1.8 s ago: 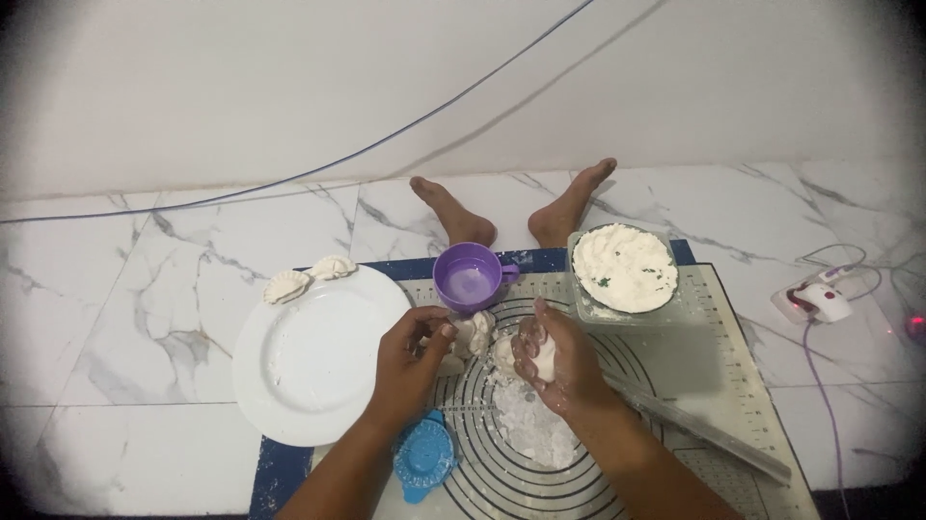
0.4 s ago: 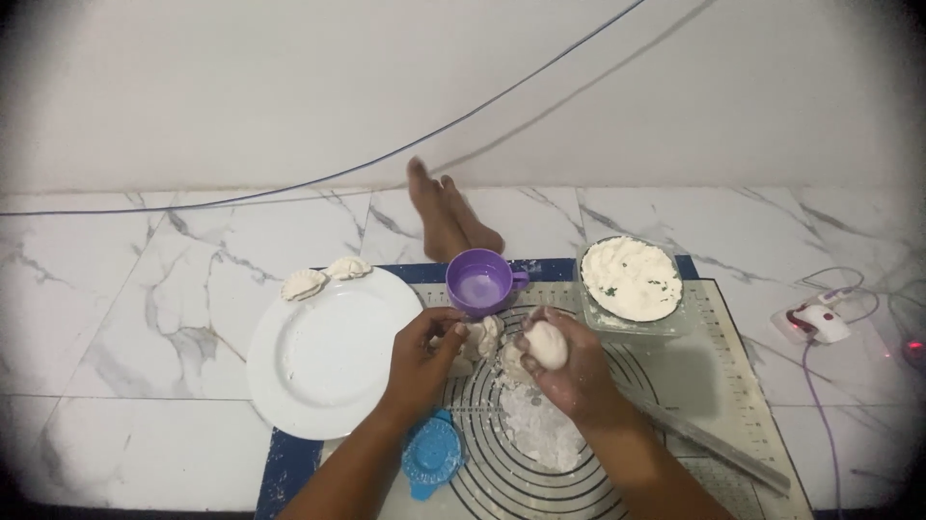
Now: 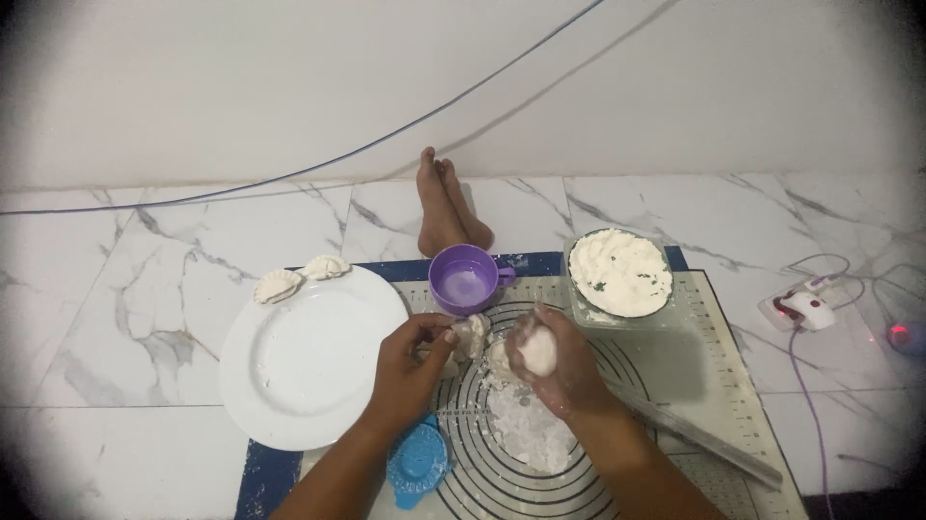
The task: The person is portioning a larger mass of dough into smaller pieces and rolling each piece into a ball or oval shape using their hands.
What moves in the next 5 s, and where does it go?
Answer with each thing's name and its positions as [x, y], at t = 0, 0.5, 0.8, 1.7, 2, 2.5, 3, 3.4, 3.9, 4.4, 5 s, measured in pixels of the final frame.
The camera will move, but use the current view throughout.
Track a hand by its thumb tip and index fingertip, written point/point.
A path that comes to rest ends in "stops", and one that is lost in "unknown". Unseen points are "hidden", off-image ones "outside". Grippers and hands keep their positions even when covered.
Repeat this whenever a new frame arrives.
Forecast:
smooth white dough piece: [538, 351] [537, 362] [523, 336] [543, 370] [516, 338] [482, 337] [483, 341] [482, 334] [481, 347] stops
left hand: [451, 338]/[453, 324] [451, 336]/[453, 323] [447, 336]/[451, 323] [445, 334]/[449, 323] [456, 348]/[456, 326] [475, 358]/[474, 325] [476, 360]/[474, 333] [479, 361]/[465, 309] [476, 364]/[473, 327] [483, 371]/[469, 314] [476, 366]/[464, 316]
right hand: [539, 302]/[532, 331] [536, 311]/[544, 345] [532, 310]/[514, 303] [531, 308]/[542, 348] [536, 324]/[521, 309] [491, 356]/[489, 319] [493, 357]/[491, 329] [492, 351]/[489, 314] [489, 351]/[484, 333] [492, 349]/[486, 337] [498, 340]/[485, 318]

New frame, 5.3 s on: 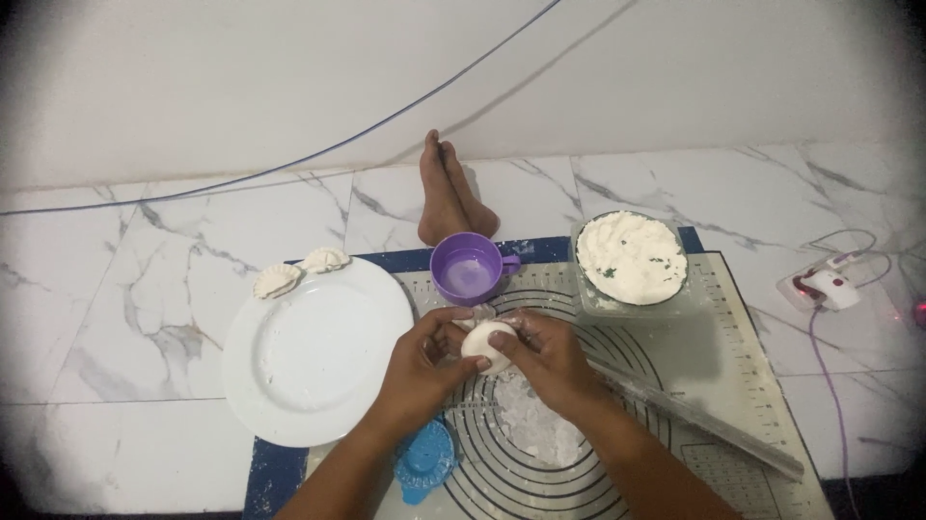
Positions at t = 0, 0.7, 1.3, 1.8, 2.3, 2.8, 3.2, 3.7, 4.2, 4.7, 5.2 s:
smooth white dough piece: [489, 347] [482, 347] [489, 351] [483, 343] [536, 327] [534, 339] [537, 339] [536, 332] [486, 336] stops
left hand: [484, 366]/[475, 316] [474, 348]/[458, 308] [480, 360]/[469, 307] [476, 361]/[464, 310] [451, 332]/[446, 298] [453, 328]/[452, 299] [452, 325]/[452, 300] [457, 330]/[457, 303] [475, 352]/[477, 326] [480, 361]/[477, 325] [476, 354]/[471, 320]
right hand: [495, 343]/[492, 336] [488, 336]/[485, 334] [495, 347]/[491, 338] [496, 339]/[484, 317] [548, 301]/[527, 283] [539, 302]/[532, 312] [541, 302]/[532, 312] [537, 321]/[519, 294] [496, 348]/[487, 311] [493, 353]/[491, 324] [499, 343]/[499, 323]

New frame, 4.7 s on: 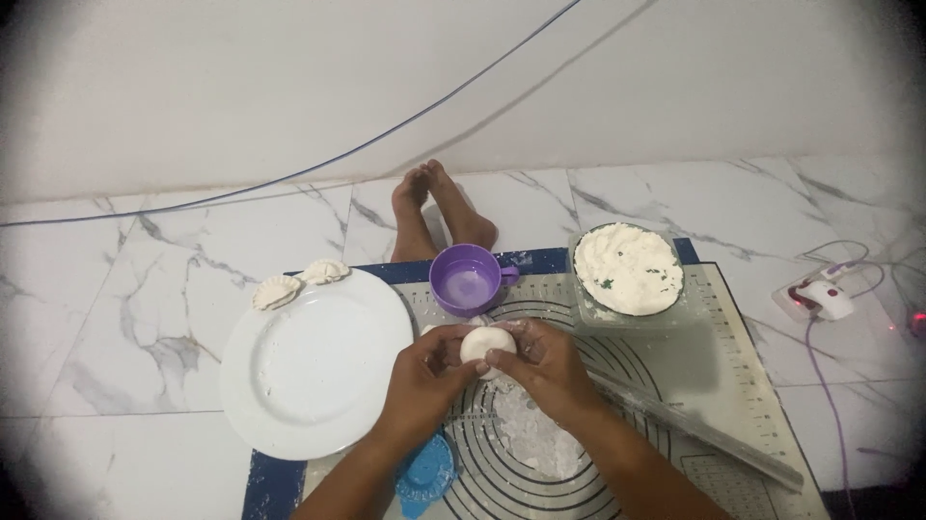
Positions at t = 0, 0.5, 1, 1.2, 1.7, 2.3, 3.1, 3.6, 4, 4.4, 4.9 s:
smooth white dough piece: [488, 350] [485, 350] [490, 355] [494, 364] [499, 368] [494, 371] [495, 364] [494, 363] [490, 362] [493, 369] [497, 361]
left hand: [481, 370]/[478, 334] [477, 363]/[472, 329] [485, 377]/[477, 332] [489, 387]/[484, 343] [485, 383]/[479, 338] [484, 382]/[479, 336] [485, 379]/[475, 334] [483, 378]/[473, 330] [475, 368]/[467, 335] stops
right hand: [494, 363]/[492, 333] [500, 352]/[500, 333] [502, 355]/[497, 339] [499, 359]/[492, 351] [497, 362]/[495, 357] [494, 363]/[490, 356] [502, 357]/[491, 338] [506, 355]/[496, 337] [502, 353]/[493, 339] [493, 360]/[489, 351] [502, 348]/[493, 341]

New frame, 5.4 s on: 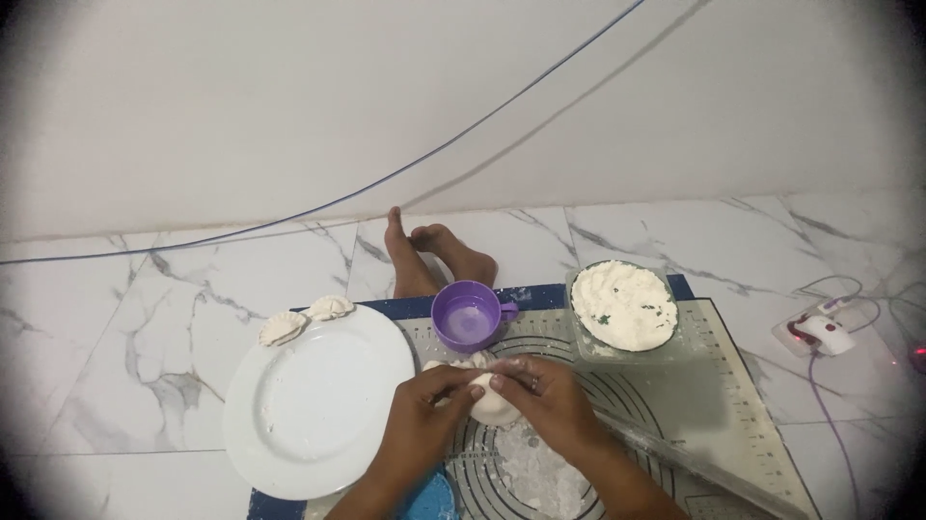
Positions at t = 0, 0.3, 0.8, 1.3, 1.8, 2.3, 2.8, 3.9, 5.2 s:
left hand: [476, 395]/[484, 381] [480, 399]/[488, 388] [485, 408]/[487, 382] [472, 393]/[469, 365] [472, 395]/[468, 369] [476, 393]/[459, 341] [479, 402]/[463, 344] [478, 401]/[460, 346] [483, 410]/[469, 352]
right hand: [498, 387]/[489, 372] [491, 393]/[488, 392] [499, 387]/[493, 376] [502, 386]/[495, 373] [491, 406]/[487, 381] [491, 400]/[490, 380] [493, 400]/[490, 382] [496, 370]/[496, 381] [492, 379]/[496, 394]

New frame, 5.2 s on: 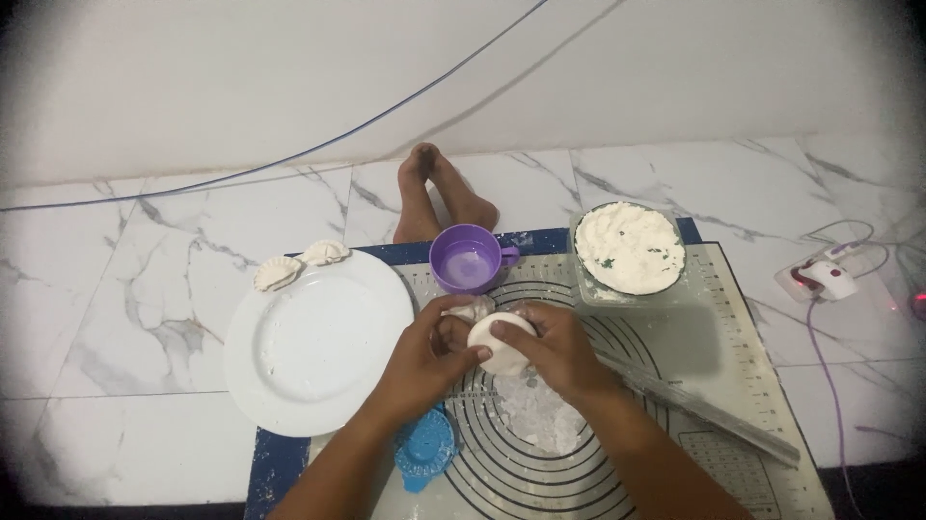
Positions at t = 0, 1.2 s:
smooth white dough piece: [502, 344] [504, 322]
left hand: [486, 357]/[472, 302] [451, 317]/[440, 282]
right hand: [495, 326]/[499, 341] [502, 321]/[501, 293]

